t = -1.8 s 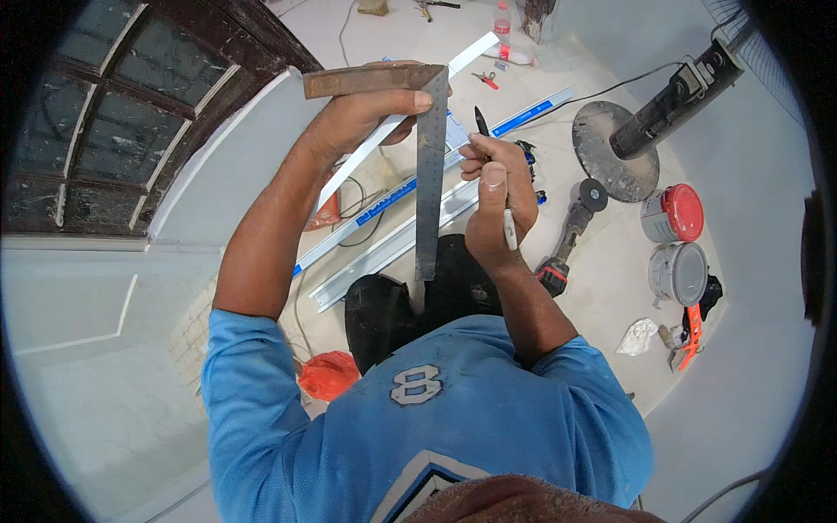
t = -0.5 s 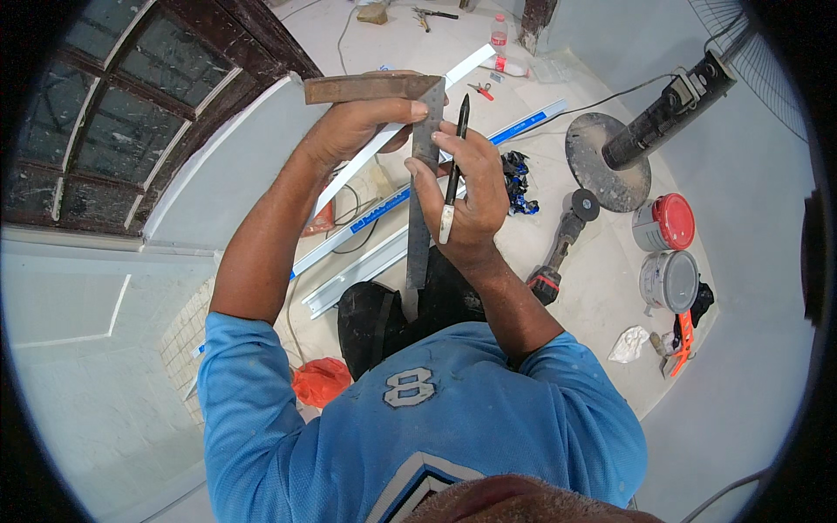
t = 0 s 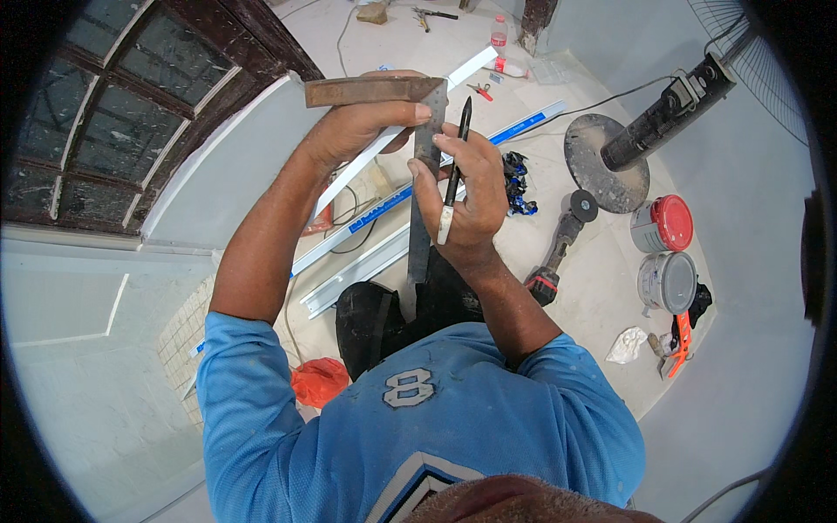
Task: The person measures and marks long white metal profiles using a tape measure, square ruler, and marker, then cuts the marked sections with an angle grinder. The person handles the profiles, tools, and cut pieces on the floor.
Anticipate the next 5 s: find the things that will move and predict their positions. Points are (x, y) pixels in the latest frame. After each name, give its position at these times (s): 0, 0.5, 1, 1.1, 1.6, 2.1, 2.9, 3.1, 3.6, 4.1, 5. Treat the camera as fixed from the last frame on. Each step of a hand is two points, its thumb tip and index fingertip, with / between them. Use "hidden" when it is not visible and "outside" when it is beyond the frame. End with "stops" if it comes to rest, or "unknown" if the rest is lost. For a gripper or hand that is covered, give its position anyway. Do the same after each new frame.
long white metal profile: (370, 152) (370, 151) (369, 150) (368, 150) (370, 150) (369, 149) (386, 154) (387, 159) (443, 138) (445, 146) (437, 128)
metal square ruler: (426, 141) (426, 141) (425, 141) (424, 141) (427, 142) (427, 141) (562, 166) (533, 188) (528, 205) (526, 216) (527, 207)
black marker with white cap: (456, 169) (455, 169) (464, 169) (464, 168) (466, 166) (469, 158) (560, 201) (530, 211) (527, 216) (547, 232) hidden
cordless angle grinder: (562, 243) (562, 243) (562, 243) (562, 243) (562, 243) (562, 243) (562, 243) (562, 243) (562, 243) (562, 243) (562, 211)
left hand: (429, 110)/(430, 90) (427, 113)/(429, 90) (428, 111)/(430, 88) (426, 112)/(429, 88) (428, 114)/(429, 87) (426, 112)/(427, 84) (435, 137)/(448, 116) (444, 134)/(454, 114) (453, 145)/(455, 135) (447, 155)/(445, 151) (430, 138)/(427, 133)
right hand: (421, 167)/(446, 138) (421, 169)/(444, 138) (442, 167)/(444, 137) (441, 164)/(441, 135) (447, 159)/(443, 134) (453, 149)/(444, 129) (539, 187)/(554, 181) (523, 205)/(538, 198) (522, 227)/(533, 213) (533, 244)/(540, 241) (540, 222)/(550, 214)

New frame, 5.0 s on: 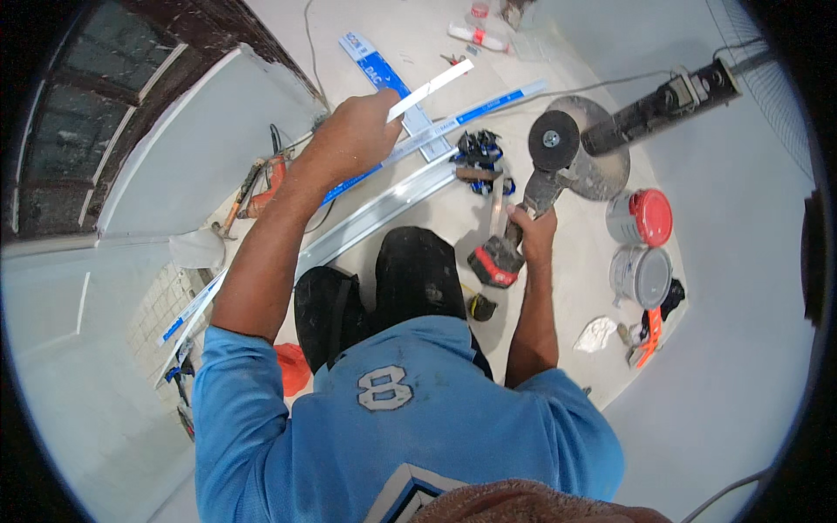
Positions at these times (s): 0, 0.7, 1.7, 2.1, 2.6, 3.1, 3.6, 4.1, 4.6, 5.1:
long white metal profile: (400, 107) (418, 101) stops
cordless angle grinder: (536, 199) (479, 219) (480, 213) stops
left hand: (391, 119)/(389, 113) (401, 124)/(392, 113) (406, 124)/(397, 112) stops
right hand: (512, 210)/(523, 201) (447, 236)/(482, 209) (448, 227)/(479, 201) (449, 226)/(480, 200) (447, 226)/(479, 200) stops

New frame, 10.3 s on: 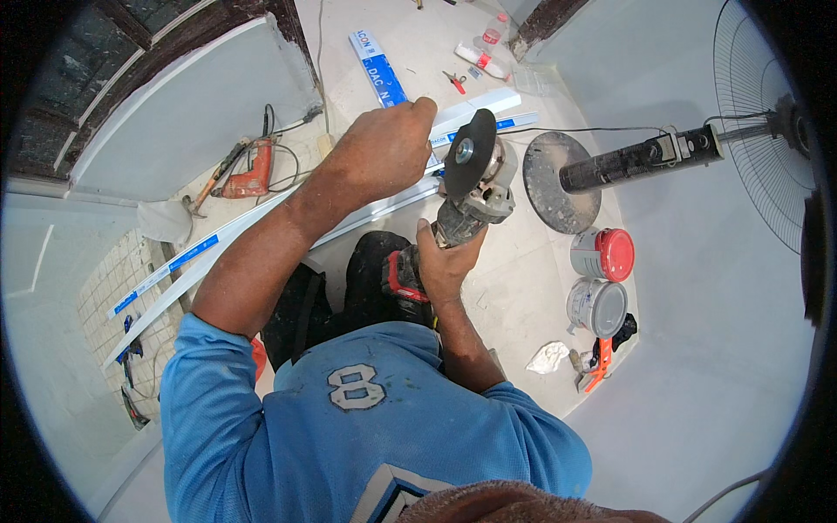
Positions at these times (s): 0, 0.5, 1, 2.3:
long white metal profile: (442, 120) (442, 122) (431, 119) (285, 228)
cordless angle grinder: (456, 221) (453, 221) (449, 222) (509, 240)
left hand: (416, 139)/(412, 125) (416, 140)/(412, 126) (409, 138)/(404, 119) (372, 178)/(375, 156)
right hand: (423, 224)/(467, 201) (423, 226)/(461, 205) (420, 231)/(458, 211) (490, 276)/(508, 239)

